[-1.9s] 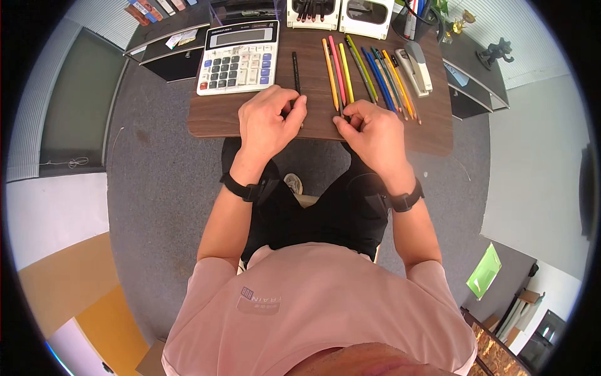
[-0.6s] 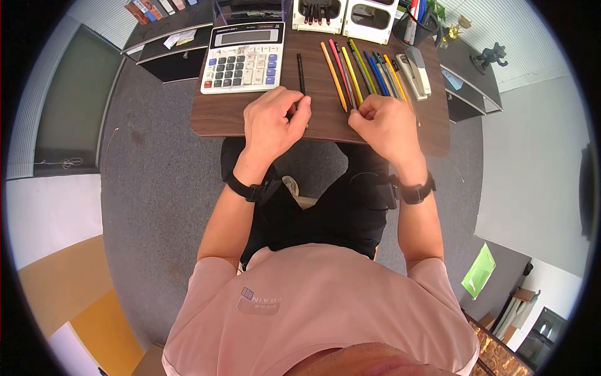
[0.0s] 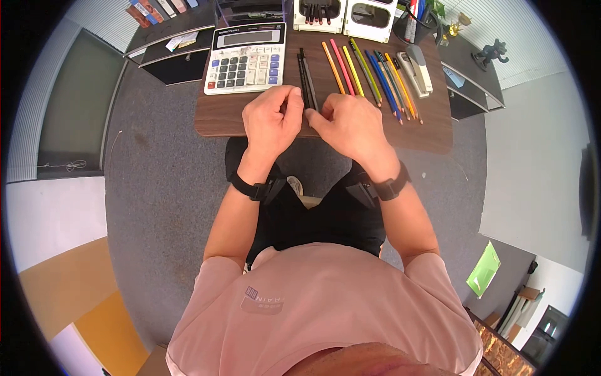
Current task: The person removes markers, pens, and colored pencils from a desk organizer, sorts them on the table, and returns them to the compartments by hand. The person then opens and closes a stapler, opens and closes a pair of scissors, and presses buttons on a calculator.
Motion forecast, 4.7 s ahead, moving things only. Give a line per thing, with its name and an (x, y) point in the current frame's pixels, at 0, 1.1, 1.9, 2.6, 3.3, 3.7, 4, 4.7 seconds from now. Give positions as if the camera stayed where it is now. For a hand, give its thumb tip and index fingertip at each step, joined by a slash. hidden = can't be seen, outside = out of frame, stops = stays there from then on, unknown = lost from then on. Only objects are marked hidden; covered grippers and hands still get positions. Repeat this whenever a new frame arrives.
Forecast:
black pencil: (303, 83) (308, 84) (298, 91) (338, 89) (368, 19) (330, 11) (328, 14) hidden
gray pencil with black end: (310, 83) (313, 84) (301, 89) (342, 87) (371, 19) (332, 11) (334, 17) hidden
left hand: (296, 90)/(294, 93) (306, 96)/(302, 96) (285, 72)/(312, 77) (309, 77)/(339, 79) (309, 105)/(306, 104) stops
right hand: (313, 116)/(329, 120) (323, 117)/(334, 119) (318, 125)/(319, 134) (370, 96)/(368, 83) (392, 37)/(391, 22) (334, 16)/(332, 6) (353, 30)/(350, 7) (344, 107)/(355, 96)

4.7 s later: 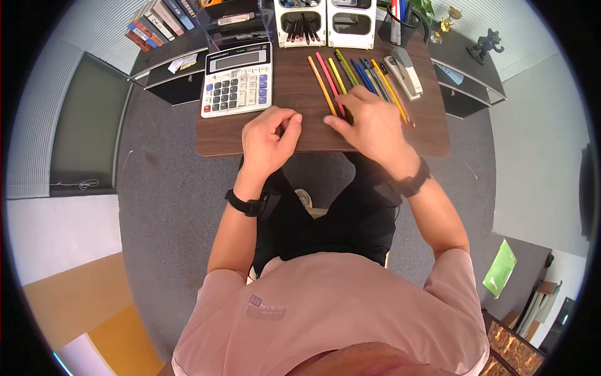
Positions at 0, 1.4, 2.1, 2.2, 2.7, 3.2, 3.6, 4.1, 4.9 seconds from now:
gray pencil with black end: (346, 75) (346, 75) (346, 75) (346, 75) (350, 80) (351, 79) (318, 99) (265, 106) (267, 109)
gray pencil with black end: (377, 84) (377, 84) (377, 84) (377, 84) (377, 84) (377, 84) (377, 84) (377, 84) (388, 95)
left hand: (299, 118)/(295, 119) (300, 118)/(297, 119) (299, 118)/(295, 117) (299, 119)/(296, 118) (299, 119)/(296, 119) (299, 119)/(296, 120) (301, 117)/(296, 118) (284, 110)/(292, 118) (285, 110)/(292, 117)
right hand: (331, 119)/(341, 107) (389, 129)/(390, 126) (380, 122)/(382, 121) (375, 117)/(379, 115) (364, 102)/(371, 101) (369, 101)/(378, 105) (337, 130)/(344, 132) (303, 142)/(311, 143) (399, 124)/(402, 123)

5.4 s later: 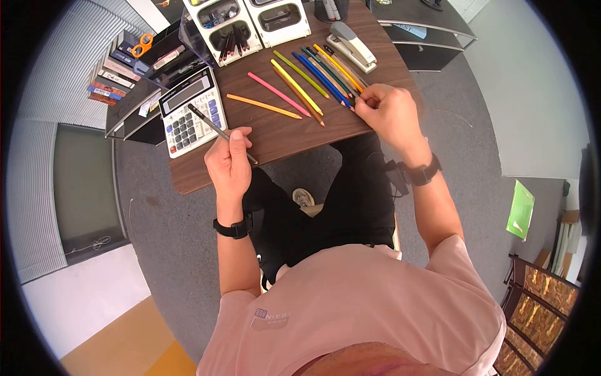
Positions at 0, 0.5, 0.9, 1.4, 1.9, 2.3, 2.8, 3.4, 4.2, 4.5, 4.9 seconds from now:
gray pencil with black end: (223, 133) (225, 122) (229, 121) (230, 127) (232, 127) (233, 126) (233, 127) (231, 126) (229, 126) stops
gray pencil with black end: (336, 72) (271, 110) (237, 121) (237, 123) (243, 125) (241, 126) (242, 125) (238, 124) (228, 125) (223, 125) (219, 126)
gray pencil with black end: (350, 70) (350, 70) (350, 70) (350, 70) (355, 73) (355, 71) (353, 69) (283, 90) (252, 99) (235, 112) (228, 118)
left hand: (236, 129)/(247, 132) (230, 116)/(258, 116) (230, 114)/(266, 113) (228, 120)/(265, 119) (232, 120)/(267, 119) (233, 121)/(268, 120) (233, 121)/(268, 121) (233, 121)/(267, 118) (232, 120)/(265, 115) (229, 119)/(259, 111) (229, 119)/(259, 111)
right hand: (358, 102)/(364, 102) (300, 139)/(305, 140) (280, 150)/(284, 149) (378, 96)/(381, 93) (378, 96)/(380, 93) (379, 95)/(383, 94) (379, 98)/(382, 96) (319, 121)/(320, 120) (297, 120)/(295, 115) (284, 129)/(283, 123) (276, 133)/(275, 127)

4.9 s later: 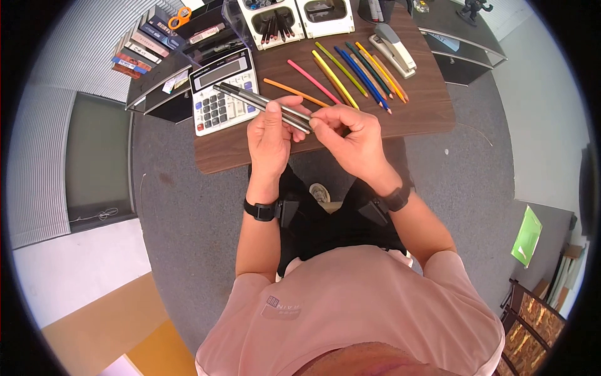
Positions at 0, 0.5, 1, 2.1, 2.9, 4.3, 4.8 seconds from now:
gray pencil with black end: (262, 109) (262, 110) (263, 111) (268, 115) stops
gray pencil with black end: (267, 106) (265, 106) (267, 107) (270, 113) stops
gray pencil with black end: (269, 102) (266, 101) (269, 102) (271, 111) stops
left hand: (267, 103)/(298, 99) (269, 104)/(296, 101) (276, 106)/(300, 103) (243, 107)/(278, 91) (251, 105)/(281, 99) (253, 107)/(283, 100) (258, 107)/(285, 100)

